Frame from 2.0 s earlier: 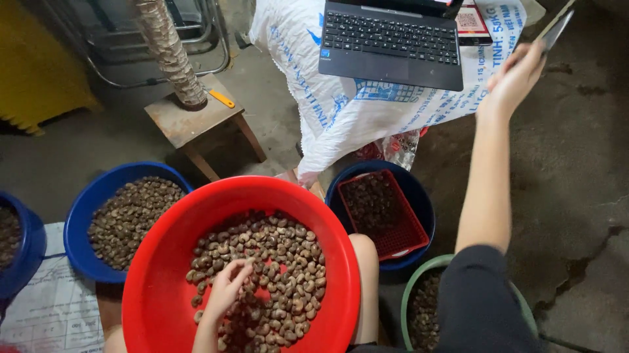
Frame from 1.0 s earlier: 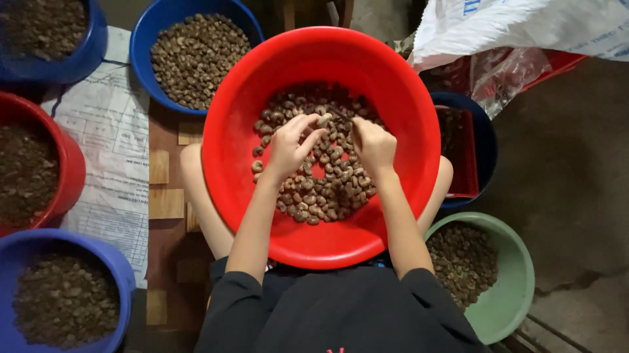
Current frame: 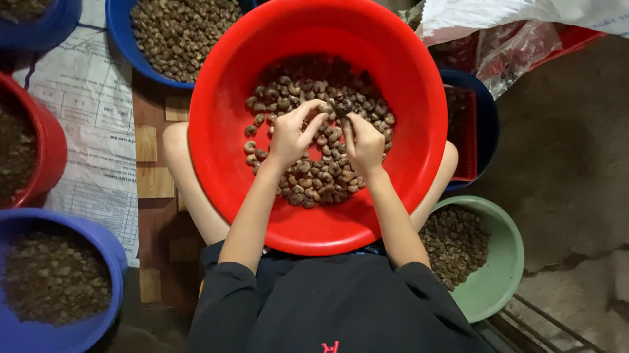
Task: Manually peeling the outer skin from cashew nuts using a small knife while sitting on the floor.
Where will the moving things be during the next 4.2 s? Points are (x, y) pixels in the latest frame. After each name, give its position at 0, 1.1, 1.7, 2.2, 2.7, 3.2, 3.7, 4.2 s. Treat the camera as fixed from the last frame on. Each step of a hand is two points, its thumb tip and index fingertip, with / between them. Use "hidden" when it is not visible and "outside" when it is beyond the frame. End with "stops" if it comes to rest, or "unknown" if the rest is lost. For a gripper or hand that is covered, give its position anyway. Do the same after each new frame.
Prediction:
small dark-bladed knife: (340, 112) (359, 105) (341, 118) (355, 98) (352, 90) (349, 84) (334, 89) (328, 101)
cashew nut: (326, 108) (338, 125) (320, 106) (338, 115) hidden hidden hidden hidden
cashew nut: hidden hidden hidden hidden hidden hidden (316, 103) (285, 99)
left hand: (327, 116)/(328, 104) (343, 135)/(343, 121) (319, 113)/(320, 113) (336, 128)/(338, 129) (320, 121)/(325, 105) (320, 121)/(313, 116) (317, 110)/(321, 114) (283, 110)/(285, 104)
right hand: (343, 121)/(343, 116) (343, 118)/(342, 122) (344, 129)/(347, 124) (338, 116)/(339, 110) (497, 89)/(508, 96) (343, 101)/(349, 96) (327, 107)/(328, 100) (339, 111)/(342, 115)

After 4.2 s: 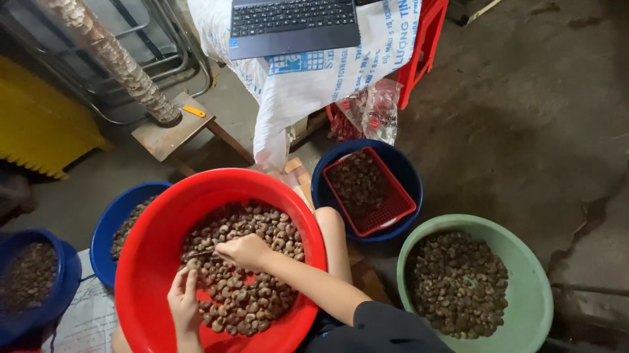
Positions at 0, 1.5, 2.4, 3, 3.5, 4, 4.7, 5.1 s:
small dark-bladed knife: (204, 253) (204, 259) (214, 242) (204, 246) (318, 175) (218, 232) (216, 245) (216, 252)
cashew nut: (192, 265) (186, 266) (209, 261) (192, 265) hidden hidden hidden hidden
cashew nut: hidden hidden hidden hidden hidden (215, 248) (186, 259) (187, 263)
left hand: (193, 274)/(196, 267) (192, 269)/(186, 262) (210, 269)/(205, 261) (197, 270)/(191, 268) (262, 267)/(259, 256) (212, 253)/(214, 247) (189, 266)/(183, 261) (192, 271)/(183, 266)
right hand: (219, 253)/(226, 252) (213, 260)/(213, 255) (215, 259)/(216, 256) (202, 255)/(207, 254) (290, 183)/(324, 167) (228, 241)/(225, 237) (224, 250)/(224, 248) (223, 254)/(218, 253)

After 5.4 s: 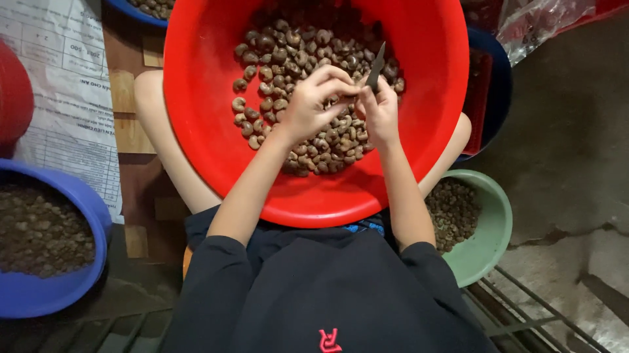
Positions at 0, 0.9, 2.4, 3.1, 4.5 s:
small dark-bladed knife: (375, 71) (357, 72) (400, 59) (390, 29) (359, 42)
cashew nut: (358, 91) (333, 58) hidden hidden hidden
cashew nut: hidden hidden hidden (315, 46) (350, 69)
left hand: (348, 102)/(358, 90) (330, 66)/(330, 54) (357, 98)/(352, 73) (311, 50)/(315, 37) (348, 79)/(348, 63)
right hand: (366, 87)/(361, 87) (360, 89)/(360, 84) (368, 81)/(379, 76) (386, 48)/(380, 47) (359, 67)/(350, 65)

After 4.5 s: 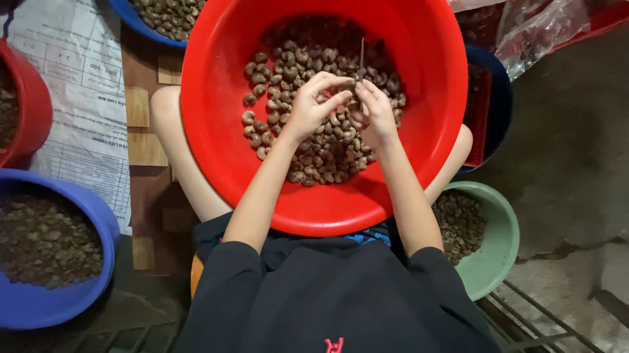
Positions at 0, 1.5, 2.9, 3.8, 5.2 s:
small dark-bladed knife: (361, 63) (366, 74) (359, 69) (387, 76) (395, 66)
cashew nut: (353, 86) (346, 95) (336, 81) (364, 91) (370, 97)
left hand: (351, 96)/(351, 81) (343, 107)/(344, 88) (336, 92)/(331, 79) (355, 109)/(357, 87) (367, 105)/(370, 87)
right hand: (361, 85)/(352, 83) (350, 90)/(351, 94) (360, 86)/(356, 85) (361, 92)/(371, 85) (379, 89)/(377, 89)

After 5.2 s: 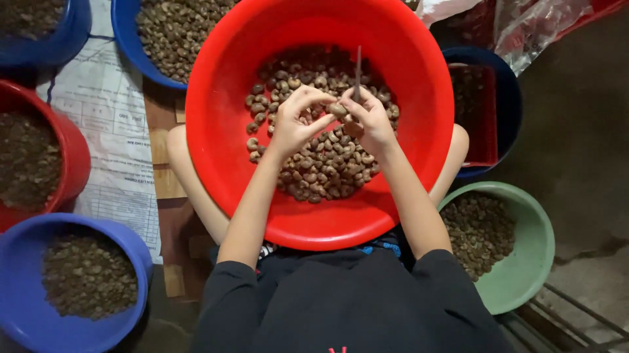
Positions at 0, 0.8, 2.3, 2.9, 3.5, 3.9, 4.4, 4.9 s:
small dark-bladed knife: (358, 76) (333, 102) (335, 96) (334, 91) (347, 94) (485, 80) (433, 86) (377, 78)
cashew nut: (337, 109) (312, 99) (307, 109) (304, 100) (328, 112) hidden hidden hidden
left hand: (334, 116)/(333, 99) (315, 111)/(317, 102) (302, 116)/(301, 105) (307, 109)/(306, 100) (325, 126)/(322, 108) (349, 140)/(346, 130) (371, 129)/(369, 124) (332, 124)/(328, 111)
right hand: (346, 100)/(345, 100) (338, 110)/(342, 109) (329, 103)/(330, 109) (339, 100)/(332, 109) (327, 118)/(334, 106) (479, 87)/(499, 83) (416, 93)/(424, 93) (376, 95)/(386, 91)

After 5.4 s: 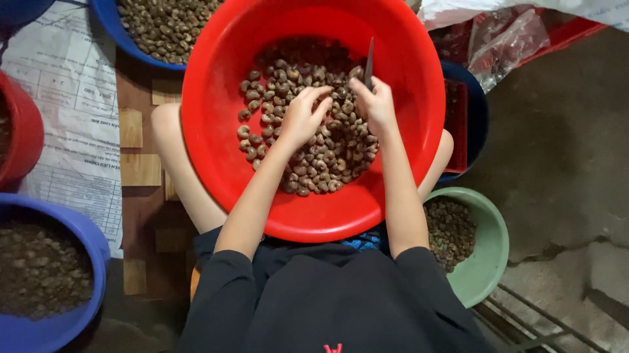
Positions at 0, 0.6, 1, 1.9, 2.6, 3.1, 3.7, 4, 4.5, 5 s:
small dark-bladed knife: (370, 65) (360, 72) (344, 98) (343, 94) (356, 81) (340, 93) (346, 77) (347, 76) (351, 87) (390, 87)
cashew nut: (356, 74) (336, 95) (330, 88) (324, 79) (339, 97) (318, 85) (325, 92) (335, 104) (322, 88) (363, 98)
left hand: (328, 102)/(331, 93) (333, 100)/(335, 86) (332, 97)/(329, 79) (323, 89)/(321, 73) (334, 108)/(335, 89) (320, 92)/(318, 77) (320, 100)/(323, 86) (334, 116)/(335, 100) (324, 100)/(323, 92) (347, 119)/(343, 101)
right hand: (353, 80)/(358, 91) (345, 96)/(339, 94) (331, 104)/(337, 87) (345, 98)/(346, 91) (341, 97)/(340, 99) (346, 100)/(347, 100) (352, 90)/(347, 91) (344, 101)/(333, 105) (357, 96)/(355, 94) (362, 95)/(371, 91)

